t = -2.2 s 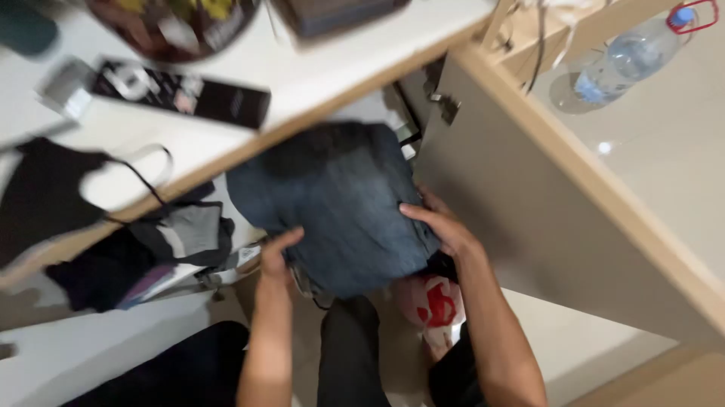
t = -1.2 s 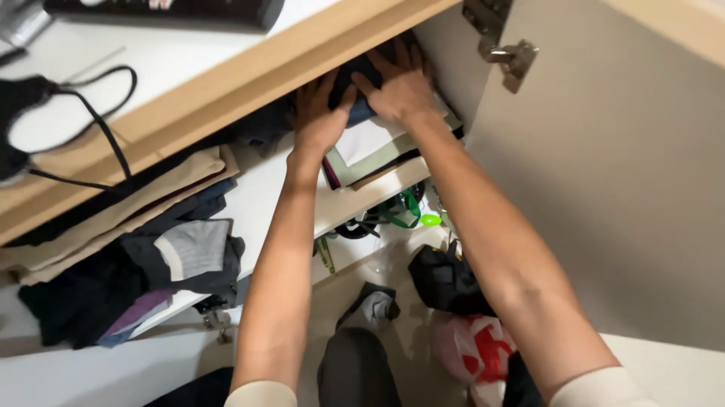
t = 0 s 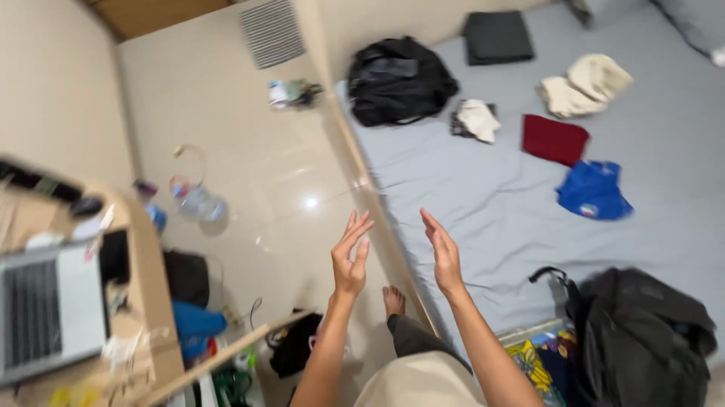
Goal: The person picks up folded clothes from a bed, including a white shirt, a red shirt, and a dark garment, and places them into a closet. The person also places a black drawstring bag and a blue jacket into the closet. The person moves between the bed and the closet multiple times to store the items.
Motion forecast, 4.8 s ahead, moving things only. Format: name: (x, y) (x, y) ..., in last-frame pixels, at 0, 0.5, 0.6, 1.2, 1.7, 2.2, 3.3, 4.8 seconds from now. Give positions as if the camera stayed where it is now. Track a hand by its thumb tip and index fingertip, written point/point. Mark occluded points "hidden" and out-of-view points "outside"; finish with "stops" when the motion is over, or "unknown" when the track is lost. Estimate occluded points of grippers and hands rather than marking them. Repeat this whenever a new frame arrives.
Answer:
white socks and plaid cloth bundle: (476, 120) (476, 120) (476, 120) (476, 120) (476, 120) (481, 120) (500, 175) outside
left hand: (366, 240)/(372, 223) (433, 148)/(443, 146) (438, 137)/(449, 134) (497, 117)/(503, 119) (488, 119)/(482, 105) (489, 113)/(481, 109) (489, 169)/(508, 165) outside
right hand: (439, 229)/(425, 212) (488, 167)/(483, 158) (486, 157)/(484, 150) (518, 144)/(518, 143) (510, 133)/(514, 136) (482, 123)/(495, 122) (492, 171)/(539, 192) outside

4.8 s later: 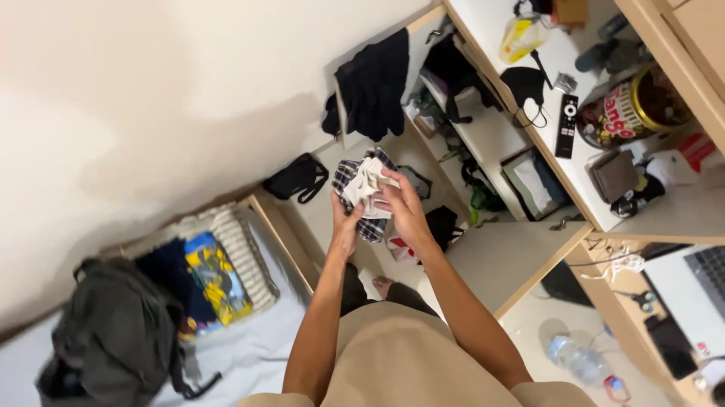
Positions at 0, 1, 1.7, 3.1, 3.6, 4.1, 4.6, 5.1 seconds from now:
white socks and plaid cloth bundle: (365, 194) (471, 165) (509, 136) (498, 157) stops
left hand: (359, 200)/(343, 180) (481, 149)/(482, 139) (503, 135)/(508, 121) (519, 226)/(529, 237) (479, 395)/outside outside outside outside
right hand: (388, 187)/(382, 173) (482, 158)/(491, 165) (504, 145)/(521, 147) (516, 263)/(529, 259) outside outside outside outside

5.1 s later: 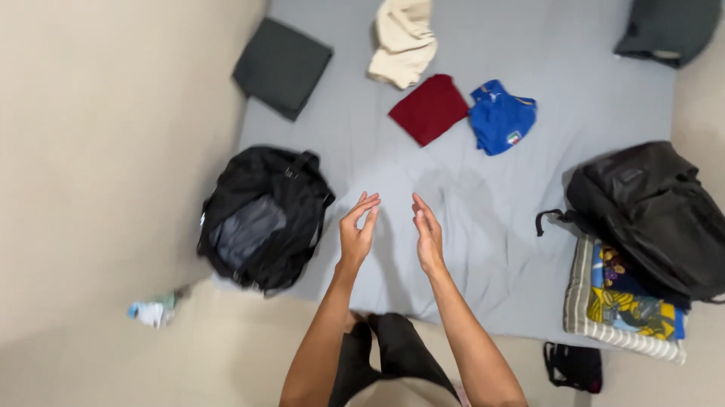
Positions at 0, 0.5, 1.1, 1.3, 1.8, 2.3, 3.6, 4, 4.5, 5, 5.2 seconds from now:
folded red shirt: (429, 110) (429, 110) (425, 123) (425, 155) (494, 260) outside outside outside outside outside outside
left hand: (376, 210)/(381, 201) (418, 146)/(418, 140) (404, 144)/(412, 139) (393, 138)/(417, 137) (482, 254)/(488, 239) outside outside outside outside outside outside
right hand: (420, 210)/(414, 195) (439, 147)/(448, 145) (439, 126)/(442, 122) (438, 159)/(447, 151) (519, 277)/(521, 266) outside outside outside outside unknown

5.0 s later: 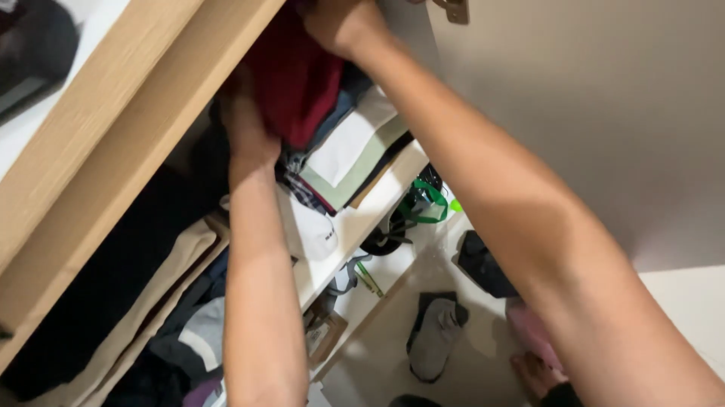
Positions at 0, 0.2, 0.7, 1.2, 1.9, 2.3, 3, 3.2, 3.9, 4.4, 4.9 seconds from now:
white socks and plaid cloth bundle: (304, 220) (304, 220) (304, 220) (304, 220) (261, 206) (262, 210) (276, 228) stops
folded red shirt: (292, 74) (285, 75) (300, 74) (299, 72) (322, 103) stops
gray socks bundle: (435, 335) (435, 335) (435, 335) (435, 335) (435, 335) (435, 335) (431, 330) (439, 328) (404, 340) (170, 341) (181, 327)
left hand: (237, 77)/(238, 59) (260, 67)/(215, 50) (266, 86)/(250, 60) (304, 115)/(252, 78) (287, 203)/(249, 186) (296, 207)/(259, 189) (419, 307)/(408, 299) (434, 335)/(411, 328) (398, 349)/(371, 314) (145, 362)/(113, 355) (184, 331)/(177, 323)

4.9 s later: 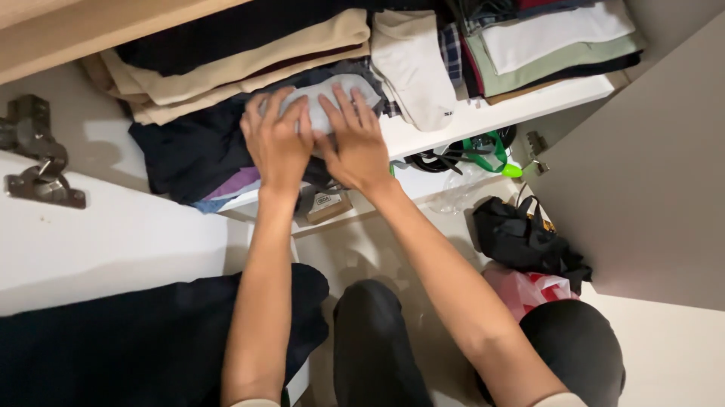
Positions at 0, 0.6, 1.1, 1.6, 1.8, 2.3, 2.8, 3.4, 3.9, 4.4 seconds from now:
gray socks bundle: (325, 104) (340, 112) stops
left hand: (306, 113)/(305, 100) (320, 126)/(314, 107) (627, 128)/(639, 99) unknown
right hand: (319, 139)/(325, 99) (334, 163)/(330, 100) (690, 132)/(648, 92) unknown

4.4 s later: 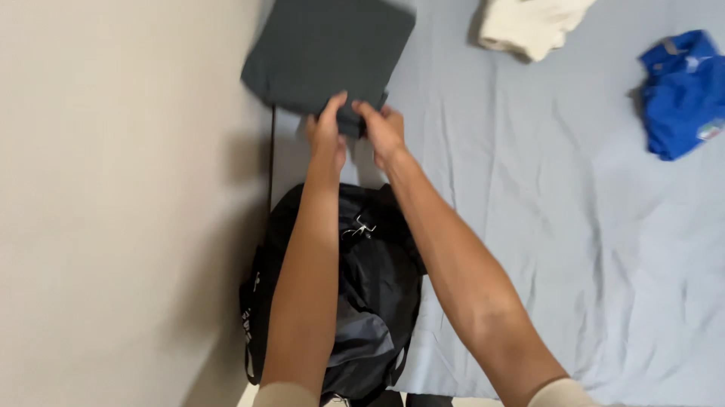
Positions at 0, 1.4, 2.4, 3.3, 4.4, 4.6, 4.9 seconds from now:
folded dark gray garment: (331, 57) outside outside hidden outside outside outside
left hand: (344, 95)/(329, 93) outside outside unknown
right hand: (358, 100)/(359, 103) outside outside outside outside outside outside

